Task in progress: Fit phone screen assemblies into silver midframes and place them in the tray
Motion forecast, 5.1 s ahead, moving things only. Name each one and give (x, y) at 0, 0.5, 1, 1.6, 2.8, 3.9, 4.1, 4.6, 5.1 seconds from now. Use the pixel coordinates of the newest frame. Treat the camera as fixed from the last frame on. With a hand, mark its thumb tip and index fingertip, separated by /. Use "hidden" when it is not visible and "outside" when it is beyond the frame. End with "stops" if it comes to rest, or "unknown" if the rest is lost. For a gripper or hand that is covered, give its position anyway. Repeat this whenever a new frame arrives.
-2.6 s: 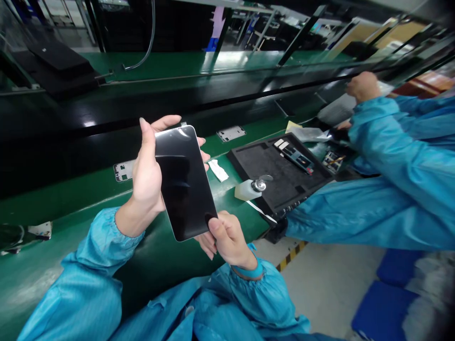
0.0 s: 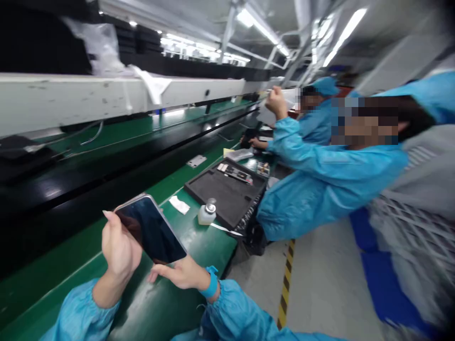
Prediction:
assembled phone with black screen: (151, 230) (213, 155) (199, 160) (198, 156) stops
phone screen assembly: (236, 173) (236, 173) (236, 170) (234, 174) (201, 185) (112, 158) (125, 160) (209, 205) (234, 221)
silver midframe: (196, 161) (196, 161) (196, 161) (199, 157) (180, 238) (128, 210) (132, 215) (166, 242) (175, 247)
left hand: (109, 208)/(129, 210) (182, 139)/(183, 146) (179, 156)/(173, 154) (214, 158)/(202, 152) (188, 208)/(205, 194) (113, 186)/(128, 165) (115, 183)/(137, 166) (150, 191)/(186, 189) (134, 202)/(170, 187)
right hand: (150, 268)/(149, 286) (235, 206)/(224, 209) (246, 171)/(248, 163) (244, 181)/(249, 175) (210, 177)/(220, 172) (165, 237)/(170, 237) (167, 235)/(173, 236) (210, 216)/(193, 215) (232, 257)/(211, 218)

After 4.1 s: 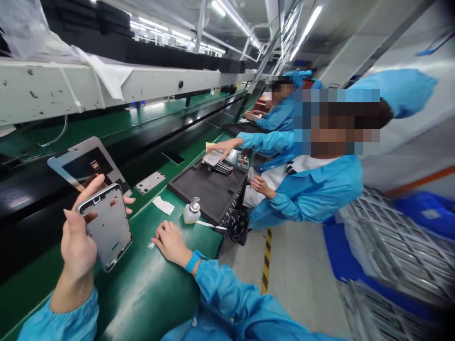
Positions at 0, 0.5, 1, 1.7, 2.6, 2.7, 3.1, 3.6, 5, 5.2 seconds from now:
phone screen assembly: (87, 169) (188, 211) (207, 229) (164, 245) (128, 231) (141, 242) (162, 267) (127, 234) (157, 165) (164, 163)
silver midframe: (107, 227) (146, 254) (149, 262) (137, 233) (130, 231) (147, 235) (163, 263) (131, 229) (143, 172) hidden
left hand: (65, 204)/(100, 177) (115, 207)/(160, 198) (86, 230)/(137, 201) (81, 230)/(110, 199) (101, 206)/(128, 190) (114, 199)/(147, 196) (145, 220)/(169, 217) (91, 195)/(114, 194) (150, 146)/(143, 146) (162, 149)/(154, 145)
right hand: (150, 242)/(156, 242) (189, 223)/(171, 222) (212, 267)/(189, 227) (176, 283)/(161, 237) (137, 254)/(134, 217) (161, 221)/(155, 193) (173, 217)/(162, 239) (158, 242)/(154, 264) (228, 168)/(227, 166) (225, 168)/(225, 167)

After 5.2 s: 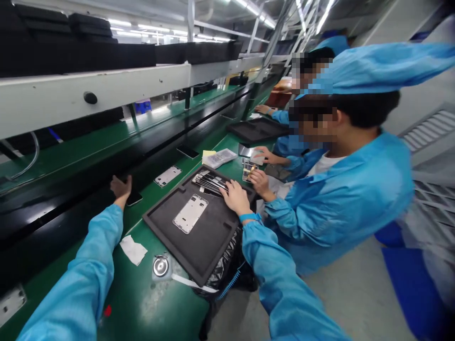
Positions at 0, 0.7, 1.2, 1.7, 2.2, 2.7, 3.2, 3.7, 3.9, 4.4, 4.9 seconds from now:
silver midframe: (168, 176) (137, 196) (99, 281) (88, 288) (88, 288) (88, 288) hidden hidden hidden hidden hidden
phone screen assembly: (215, 182) (215, 184) (186, 229) outside (84, 308) (28, 282) (251, 241) (252, 238) (244, 236) (130, 276) outside
silver midframe: (191, 213) (191, 213) (191, 213) (191, 213) (191, 213) (191, 213) (191, 213) (198, 208) (179, 184) (82, 260) (31, 295)
left hand: (137, 172)/(129, 167) (128, 216)/(117, 198) (77, 322)/(74, 287) (87, 338)/(125, 303) (89, 313)/(102, 300) (8, 283)/(42, 270) (194, 217)/(177, 194) (206, 213)/(201, 197) (187, 186)/(179, 176) (16, 263)/(68, 237) outside
right hand: (221, 188)/(222, 185) (228, 185)/(228, 190) (205, 221)/(205, 213) (63, 323)/(89, 293) (62, 315)/(84, 303) (92, 317)/(106, 317) (256, 261)/(236, 236) (266, 248)/(238, 234) (252, 247)/(233, 231) (125, 308)/(126, 260) outside

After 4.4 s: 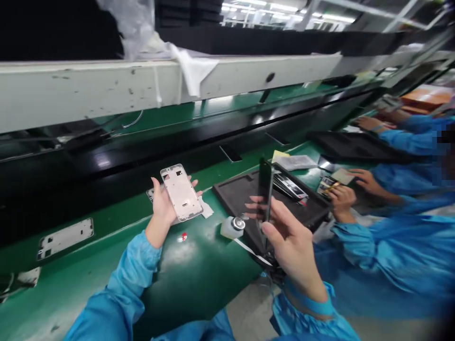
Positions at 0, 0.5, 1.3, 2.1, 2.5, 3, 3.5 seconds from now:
phone screen assembly: (265, 204) (202, 220) (183, 206) (181, 236) (195, 240) (177, 213) (187, 207)
silver midframe: (181, 192) (172, 195) (178, 207) (183, 234) (195, 238) (177, 211) (185, 205)
left hand: (155, 175)/(182, 172) (136, 175)/(153, 157) (179, 200)/(170, 173) (158, 191)/(189, 194) (187, 194)/(200, 200) (154, 174)/(163, 171) (142, 170)/(167, 166)
right hand: (257, 221)/(257, 194) (206, 251)/(200, 216) (180, 239)/(188, 196) (208, 205)/(187, 210) (210, 209)/(197, 218) (195, 239)/(207, 259) (203, 233)/(202, 261)

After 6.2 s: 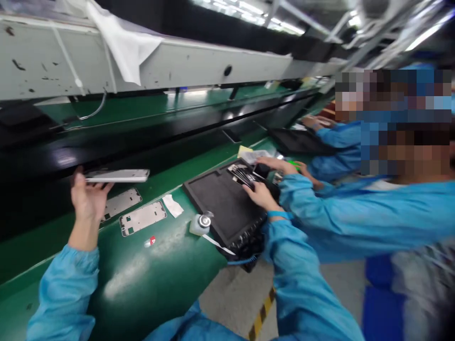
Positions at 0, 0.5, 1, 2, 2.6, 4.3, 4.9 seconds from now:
silver midframe: (143, 219) (143, 219) (143, 219) hidden (150, 284) (101, 274) (101, 239)
silver midframe: (116, 176) (121, 260) (107, 267) hidden (40, 320) stops
phone screen assembly: (246, 178) (245, 178) (235, 185) (182, 222) (165, 247) (162, 247) (130, 268)
left hand: (83, 167)/(90, 165) (94, 234)/(107, 219) (106, 236)/(95, 223) unknown

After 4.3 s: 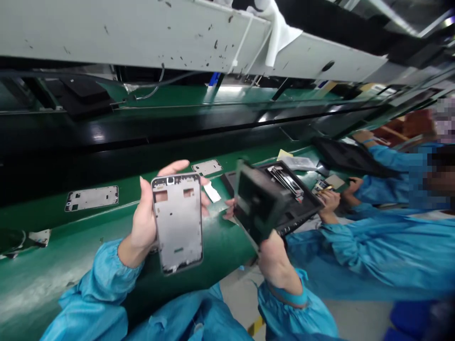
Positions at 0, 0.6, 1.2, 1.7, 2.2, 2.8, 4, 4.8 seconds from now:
silver midframe: (178, 223) (177, 197) (186, 202) (182, 199) (213, 243) (207, 241) (199, 198) hidden
phone screen assembly: (259, 204) (216, 219) (193, 198) (185, 197) (213, 243) (207, 241) (194, 197) hidden
left hand: (146, 167)/(188, 160) (150, 167)/(166, 157) (182, 182)/(180, 168) (175, 161)/(188, 162) unknown
right hand: (256, 235)/(230, 197) (223, 251)/(217, 211) (190, 230)/(193, 188) (185, 212)/(187, 182) (238, 205)/(211, 217) (240, 212)/(205, 224) (194, 243)/(189, 248) (304, 174)/(302, 172)

